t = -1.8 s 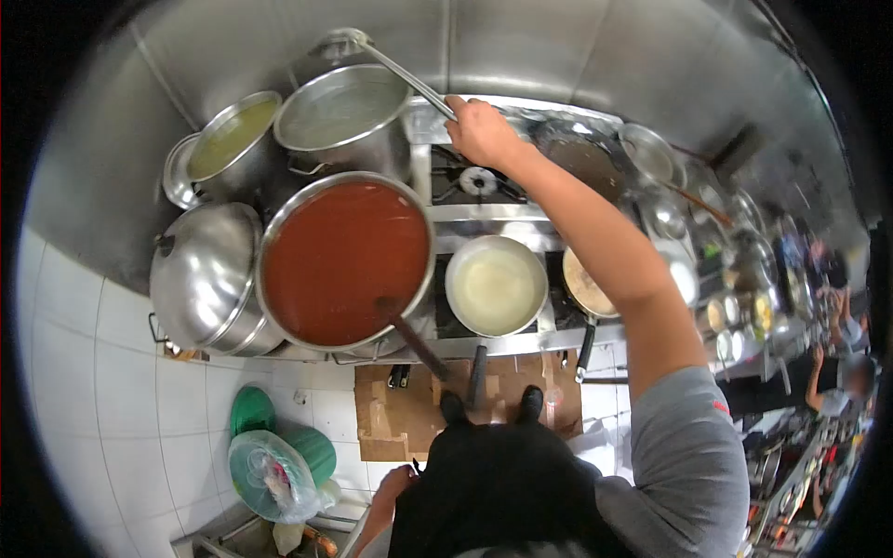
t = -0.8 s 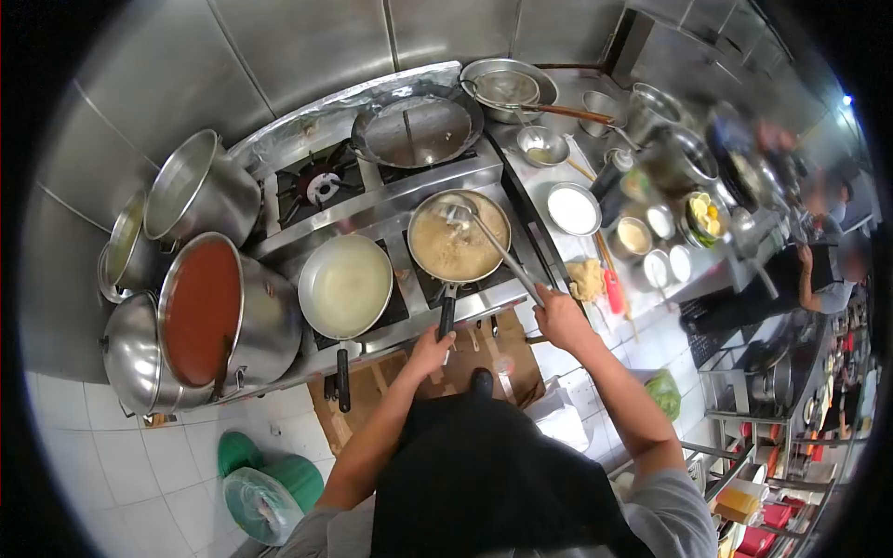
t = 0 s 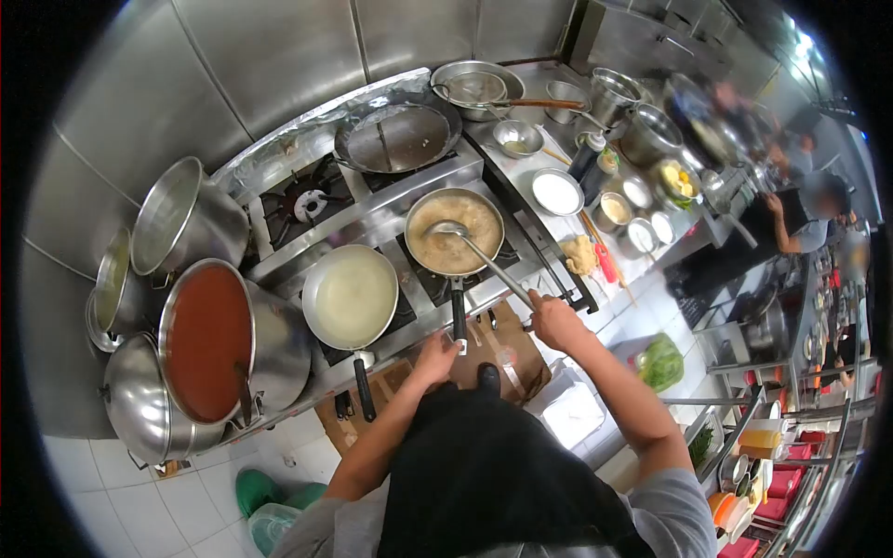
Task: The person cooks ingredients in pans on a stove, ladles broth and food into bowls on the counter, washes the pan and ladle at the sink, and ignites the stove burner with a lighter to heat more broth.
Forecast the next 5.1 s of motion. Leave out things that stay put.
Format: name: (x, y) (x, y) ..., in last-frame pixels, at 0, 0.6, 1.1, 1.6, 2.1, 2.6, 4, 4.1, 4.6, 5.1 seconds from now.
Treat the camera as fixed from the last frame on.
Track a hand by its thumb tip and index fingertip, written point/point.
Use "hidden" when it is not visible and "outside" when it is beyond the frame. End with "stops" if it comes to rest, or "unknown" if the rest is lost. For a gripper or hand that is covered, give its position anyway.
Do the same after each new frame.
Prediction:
long steel ladle with wooden grip: (493, 266) (515, 250) (512, 240) (500, 266) (512, 249) (525, 245) hidden hidden hidden hidden
left hand: (459, 343)/(440, 327) (440, 363)/(432, 353) (458, 320)/(463, 326) (443, 299)/(462, 315) (441, 351)/(457, 366) (455, 388)/(448, 394) (582, 494)/(573, 488) (584, 499)/(576, 496) outside (672, 556)/(668, 555)
right hand: (538, 316)/(536, 291) (548, 319)/(550, 291) (553, 287)/(553, 266) (541, 288)/(539, 292) (559, 292)/(554, 273) (566, 302)/(566, 273) outside outside outside outside

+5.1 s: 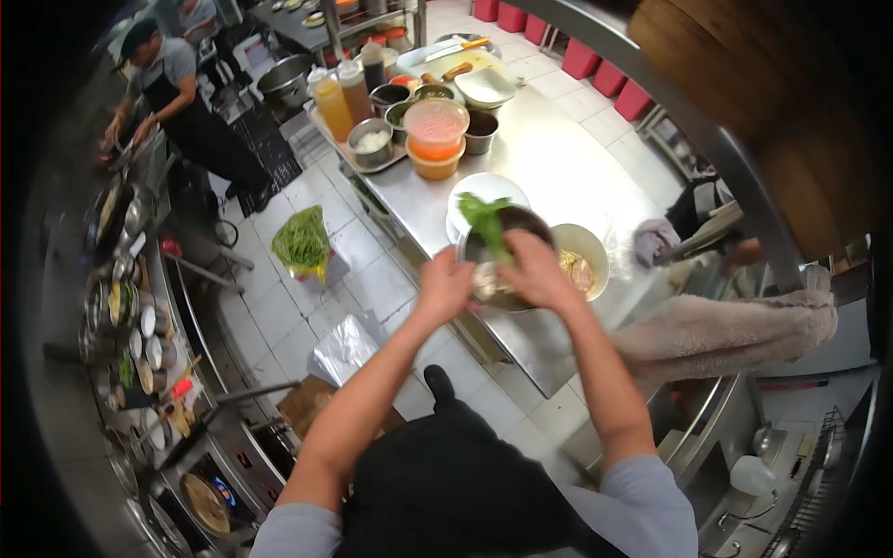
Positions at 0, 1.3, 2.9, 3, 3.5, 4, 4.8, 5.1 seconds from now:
long steel ladle with wooden grip: hidden (155, 400) (155, 400) (155, 400) (155, 400) (155, 400) (162, 418) (172, 425)
small steel mixing bowl: (508, 258) outside (672, 525) (674, 521) hidden hidden hidden hidden
leafy green vegetable stalks: (487, 223) outside stops
left hand: (470, 265)/(469, 270) outside (665, 517)/(660, 517) (668, 515)/(663, 514) (668, 508)/(674, 504) outside (280, 540)/(282, 536) (206, 485)/(208, 474)
right hand: (500, 267)/(504, 237) outside (421, 551)/(418, 547) (429, 554)/(425, 550) (385, 529)/(377, 523) (228, 448)/(225, 440) (173, 411)/(167, 409) (210, 442)/(202, 434)

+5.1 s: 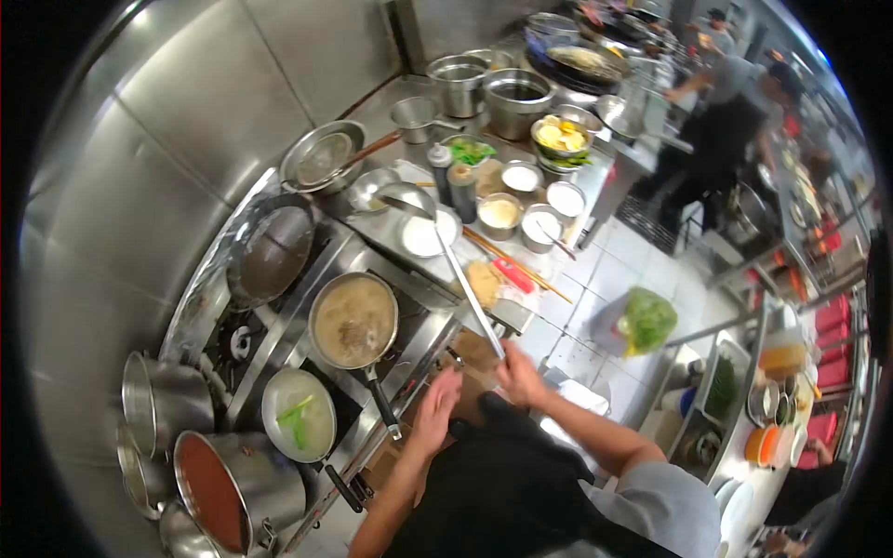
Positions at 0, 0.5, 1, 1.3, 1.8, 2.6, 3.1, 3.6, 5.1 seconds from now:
long steel ladle with wooden grip: (452, 265) (420, 301) (466, 315) (480, 302) (475, 302) (493, 275) (504, 267) (487, 287) (333, 457)
small metal seasoning spoon: (554, 239) (559, 228) (565, 222) (567, 211) (517, 208) (586, 190) (595, 193) (552, 221) hidden
dark sauce squeeze bottle with tan cap: (463, 191) (463, 191) (463, 191) (463, 191) (463, 191) (463, 191) (463, 191) (463, 191) (401, 248)
left hand: (449, 389)/(453, 373) (436, 342)/(430, 350) (476, 348)/(469, 359) (488, 330)/(479, 341) (486, 334)/(477, 345) (503, 291)/(497, 303) (515, 277)/(507, 288) (495, 308)/(488, 320) (340, 464)/(350, 464)
right hand: (495, 363)/(494, 344) (559, 252)/(564, 240) (590, 230)/(574, 235) (599, 218)/(583, 226) (529, 216)/(523, 219) (597, 206)/(591, 206) (627, 204)/(611, 208) (575, 232)/(569, 232) (395, 243)/(386, 218)

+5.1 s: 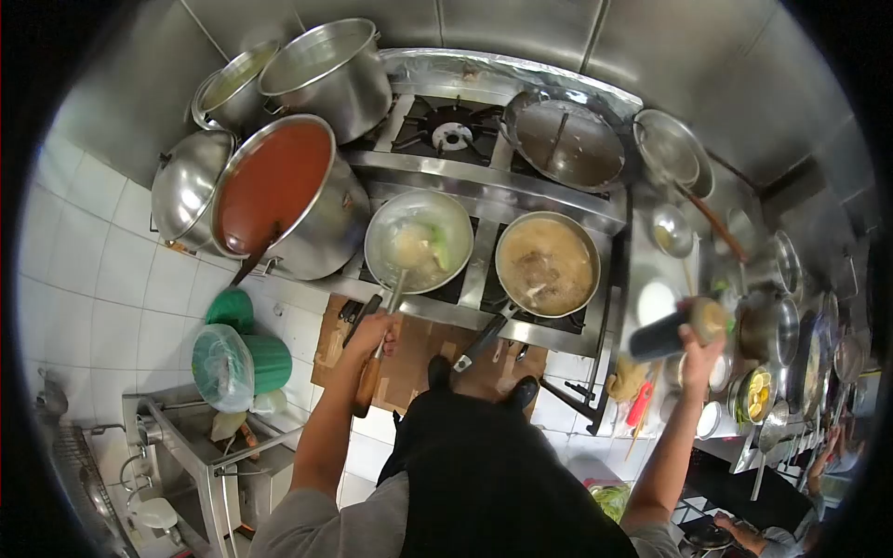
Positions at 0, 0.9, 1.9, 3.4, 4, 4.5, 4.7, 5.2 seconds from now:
long steel ladle with wooden grip: (393, 300) (368, 292) (359, 275) (368, 296) (444, 266) (339, 46) (325, 61) (342, 58)
dark sauce squeeze bottle with tan cap: (674, 332) (485, 289) (498, 314) (715, 335) stops
left hand: (396, 317)/(399, 325) (365, 320)/(357, 316) (360, 302)/(350, 294) (377, 318)/(360, 319) (461, 270)/(458, 281) (425, 320)/(434, 318) (416, 365)/(425, 367) (443, 385)/(449, 368)
right hand: (680, 328)/(694, 304) (440, 282)/(469, 272) (454, 303)/(488, 281) (724, 323)/(740, 328) (503, 383)/(491, 355) (378, 92)/(391, 89) (352, 83)/(364, 78) (364, 45)/(366, 26)

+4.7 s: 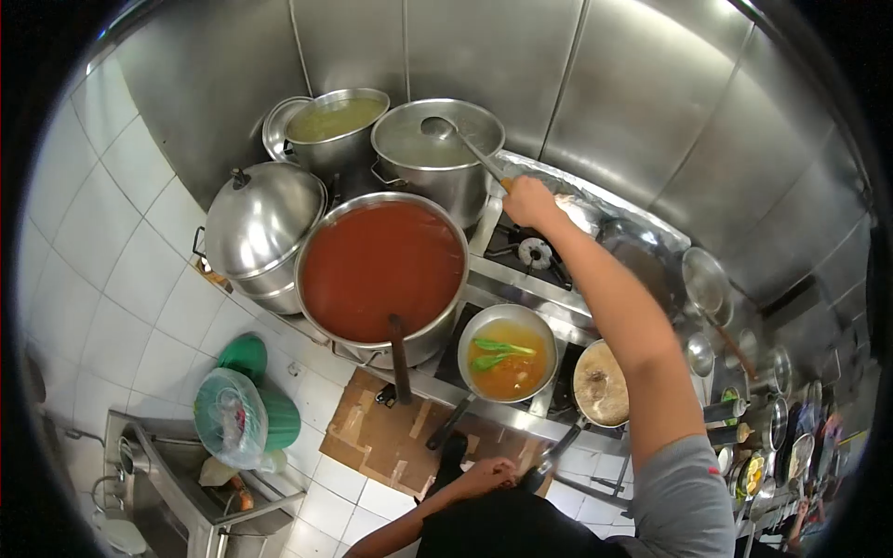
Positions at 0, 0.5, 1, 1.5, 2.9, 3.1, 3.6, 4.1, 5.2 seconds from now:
long steel ladle with wooden grip: (481, 158) (523, 175) (709, 400) (651, 515) (619, 542) outside outside outside hidden
frying pan with silver-tipped black handle: (604, 384) (604, 384) (604, 384) (604, 384) (606, 470) (601, 514) outside outside outside
left hand: (513, 469)/(515, 469) (510, 482)/(511, 466) (533, 462)/(544, 439) (548, 437)/(556, 447) (518, 501)/(512, 495) (508, 535)/(505, 528) outside outside outside
right hand: (507, 195)/(515, 193) (551, 173)/(555, 153) (704, 506)/(682, 487) outside outside outside outside outside unknown

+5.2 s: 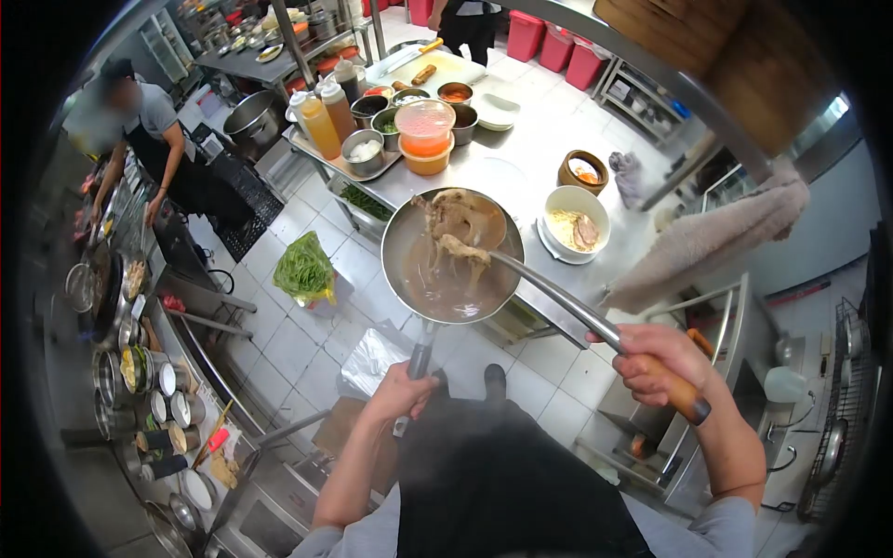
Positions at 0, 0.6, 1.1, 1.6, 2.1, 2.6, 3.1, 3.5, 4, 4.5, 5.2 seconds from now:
long steel ladle with wooden grip: (551, 290) (598, 192) (589, 190) (571, 217) (568, 217) (538, 185) (543, 224) (548, 227) (565, 201) (601, 194) (586, 207)
frying pan with silver-tipped black handle: (452, 257) (432, 228) (408, 219) (407, 209) (416, 201) (420, 195) (419, 186) (422, 183) (423, 178) (410, 176) (421, 161)
left hand: (437, 382)/(428, 385) (437, 354)/(430, 360) (417, 341)/(407, 346) (415, 331)/(405, 336) (421, 321)/(407, 329) (421, 314)/(405, 321) (427, 297)/(410, 302) (434, 290)/(417, 297) (440, 291)/(424, 301) (434, 290)/(421, 298) (438, 275)/(426, 281)
right hand: (628, 339)/(599, 342) (677, 223)/(640, 233) (645, 214)/(622, 222) (601, 246)/(607, 254) (603, 282)/(601, 258) (601, 240)/(587, 205) (606, 271)/(592, 270) (612, 250)/(608, 257) (640, 226)/(613, 232) (657, 217)/(658, 226) (622, 245)/(622, 251)

